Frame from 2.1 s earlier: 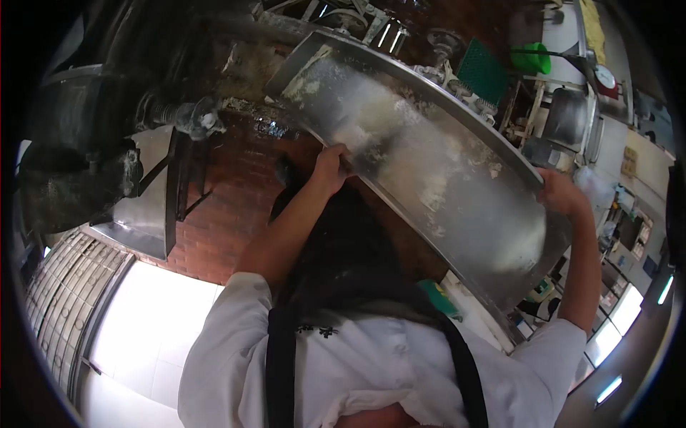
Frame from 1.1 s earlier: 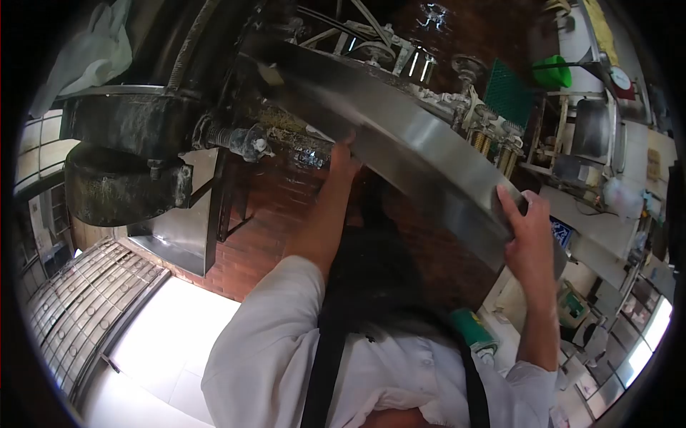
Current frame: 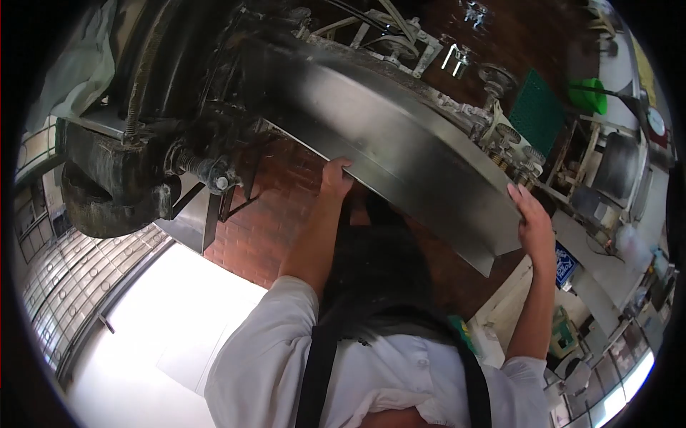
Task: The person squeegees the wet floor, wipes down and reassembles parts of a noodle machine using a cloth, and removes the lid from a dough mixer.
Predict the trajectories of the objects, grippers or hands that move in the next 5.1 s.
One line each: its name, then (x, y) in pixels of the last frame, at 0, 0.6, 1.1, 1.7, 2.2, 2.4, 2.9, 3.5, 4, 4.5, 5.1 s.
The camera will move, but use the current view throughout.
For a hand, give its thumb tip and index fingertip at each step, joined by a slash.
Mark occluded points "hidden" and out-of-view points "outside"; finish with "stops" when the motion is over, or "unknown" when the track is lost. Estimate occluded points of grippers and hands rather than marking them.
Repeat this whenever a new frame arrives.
long stainless steel tray: (391, 144) (375, 130) (348, 111) (372, 102) stops
white cloth: (80, 66) (80, 66) (80, 66) (75, 64) (127, 13) (419, 42) (556, 212) (471, 247) (131, 340) (107, 281) (415, 383)
left hand: (347, 158)/(347, 152) (315, 128)/(315, 127) (312, 132)/(309, 125) unknown
right hand: (528, 220)/(512, 186) (485, 125)/(473, 109) (459, 114)/(454, 102) (488, 237)/(489, 226) (345, 261)/(399, 149) (576, 236)/(527, 59) (536, 205)/(558, 174) (603, 283)/(623, 260) (124, 413)/(94, 392) (147, 319)/(126, 289) (445, 416)/(457, 400)

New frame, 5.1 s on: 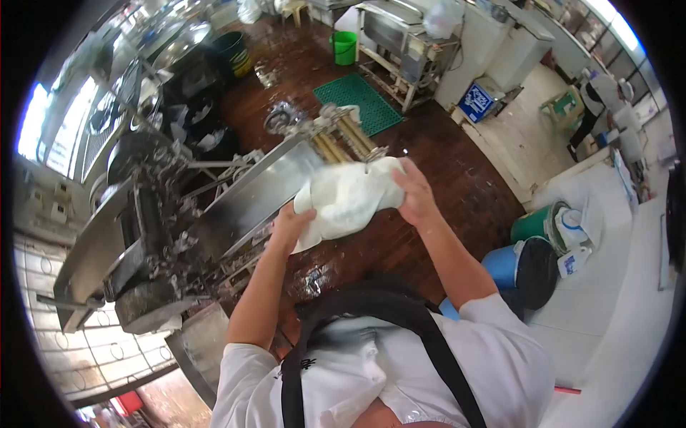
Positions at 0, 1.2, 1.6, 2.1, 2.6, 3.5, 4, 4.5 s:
white cloth: (345, 200) (500, 70) (488, 48) (456, 32) (469, 35) outside outside hidden
left hand: (308, 203)/(302, 188) (461, 44)/(458, 43) (485, 43)/(484, 45) (454, 24)/(451, 28) (458, 18)/(453, 18) outside outside outside
right hand: (398, 170)/(385, 161) (536, 82)/(536, 83) (499, 64)/(493, 65) (471, 39)/(472, 44) (473, 34)/(478, 32) outside/(481, 2) (487, 13)/(490, 15) (489, 17)/(490, 19)

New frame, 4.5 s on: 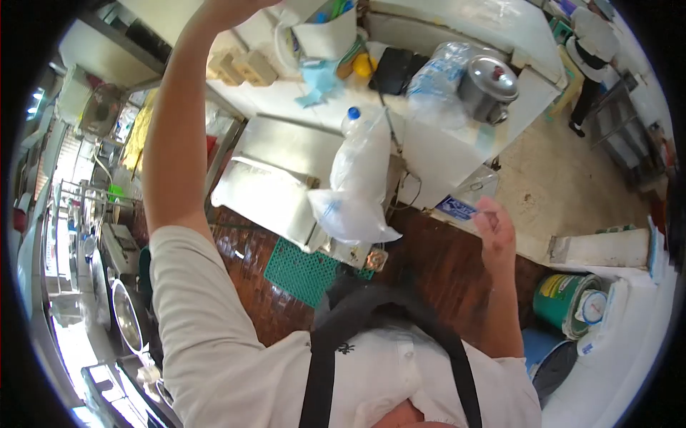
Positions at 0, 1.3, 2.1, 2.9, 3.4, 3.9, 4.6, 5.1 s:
steel mixer lid with handle: (277, 177) (282, 175) (257, 169) (218, 250) (312, 369) (462, 409) (535, 406) (541, 393)
white cloth: hidden (322, 233) (214, 197) (327, 416) outside outside outside outside
left hand: (277, 0)/outside (269, 171)/(268, 165) (241, 140)/(240, 130) (198, 233)/(190, 225) (306, 371)/(301, 361) (482, 412)/(489, 398) (538, 409)/(544, 403) (545, 394)/(548, 389)
right hand: (480, 217)/(481, 204) (304, 247)/(319, 244) (251, 205)/(262, 198) outside outside outside outside outside

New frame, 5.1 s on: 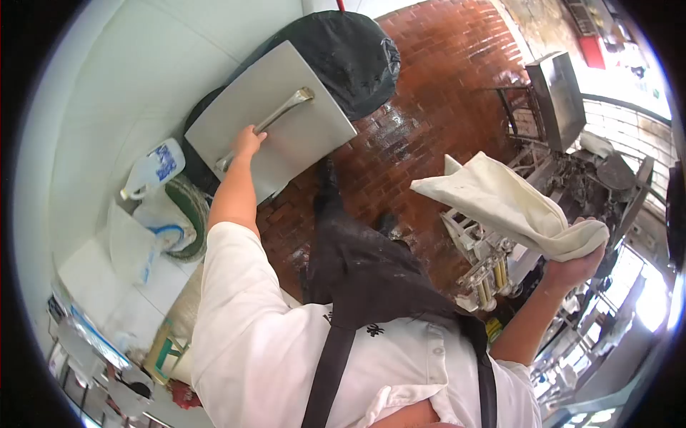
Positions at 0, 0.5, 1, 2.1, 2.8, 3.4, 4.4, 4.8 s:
white cloth: (509, 203) (421, 119) (257, 105) hidden hidden (374, 381) stops
left hand: (266, 134)/(253, 128) (359, 134)/(373, 115) (243, 99)/(232, 91) (496, 308)/(496, 300) (438, 408)/(434, 407) (414, 415)/(413, 414) stops
right hand: (599, 240)/(595, 221) (580, 152)/(575, 137) (347, 165)/(328, 144) (452, 365)/(454, 362) (415, 400)/(412, 400) (387, 394)/(380, 392) (382, 392)/(379, 388) (381, 391)/(377, 388)

